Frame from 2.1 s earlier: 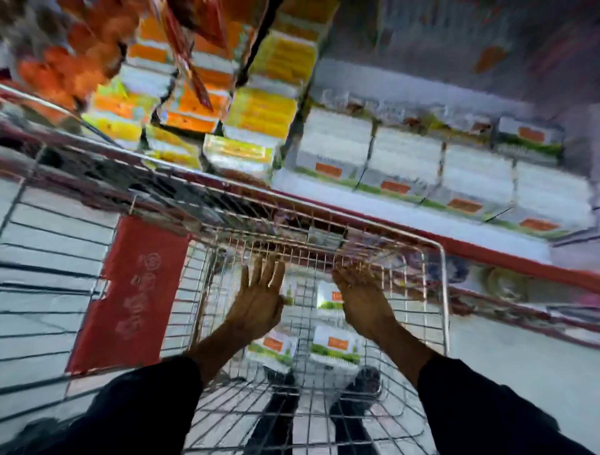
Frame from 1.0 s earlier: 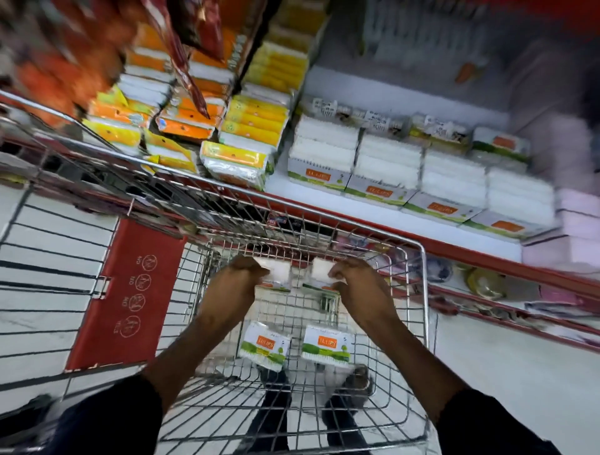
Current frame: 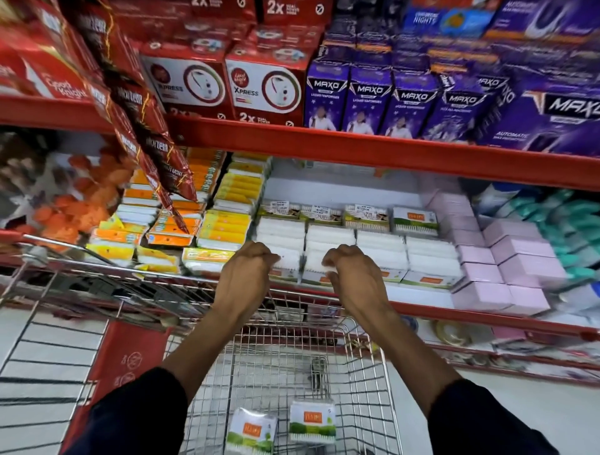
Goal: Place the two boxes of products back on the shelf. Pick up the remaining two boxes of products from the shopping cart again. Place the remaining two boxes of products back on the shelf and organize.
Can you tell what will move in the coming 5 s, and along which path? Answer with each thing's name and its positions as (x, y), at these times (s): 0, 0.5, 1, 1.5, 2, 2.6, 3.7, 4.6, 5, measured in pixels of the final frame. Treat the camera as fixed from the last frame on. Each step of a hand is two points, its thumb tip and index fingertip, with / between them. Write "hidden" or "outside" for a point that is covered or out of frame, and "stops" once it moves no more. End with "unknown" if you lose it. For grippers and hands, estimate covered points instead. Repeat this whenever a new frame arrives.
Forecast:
white and green Tulips cotton swab box: (251, 432) (251, 432) (251, 432) (251, 432) (251, 432) (259, 439) (312, 309) (413, 279) (399, 281)
white and green Tulips cotton swab box: (312, 422) (312, 422) (312, 422) (312, 422) (312, 422) (304, 424) (372, 303) (453, 284) (441, 286)
left hand: (258, 276)/(275, 260) (259, 280)/(278, 266) (261, 277)/(278, 268) (277, 301)/(276, 266) (262, 406)/(257, 364) (246, 429)/(258, 411) (285, 329)/(304, 311) (389, 292)/(407, 277) (377, 295)/(394, 285)
right hand: (340, 273)/(326, 260) (330, 278)/(320, 265) (329, 279)/(319, 267) (321, 297)/(318, 264) (309, 413)/(305, 365) (317, 416)/(306, 396) (394, 320)/(376, 302) (470, 295)/(450, 275) (453, 297)/(436, 280)

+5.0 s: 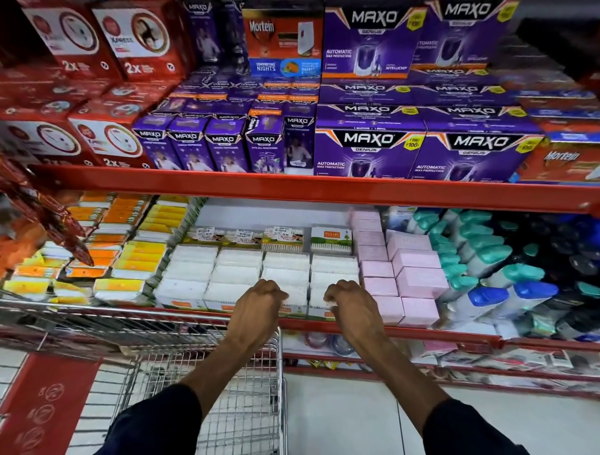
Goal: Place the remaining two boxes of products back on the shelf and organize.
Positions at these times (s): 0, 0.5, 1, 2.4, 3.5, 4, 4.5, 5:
left hand: (266, 315)/(283, 304) (268, 314)/(283, 305) (274, 308)/(291, 295) (264, 328)/(283, 297) (267, 320)/(279, 293) (218, 317)/(228, 292) (205, 319)/(227, 296) (180, 307)/(183, 283)
right hand: (341, 312)/(324, 297) (338, 313)/(322, 297) (349, 319)/(322, 297) (343, 333)/(324, 296) (333, 325)/(324, 293) (275, 320)/(264, 285) (288, 315)/(263, 283) (232, 325)/(221, 285)

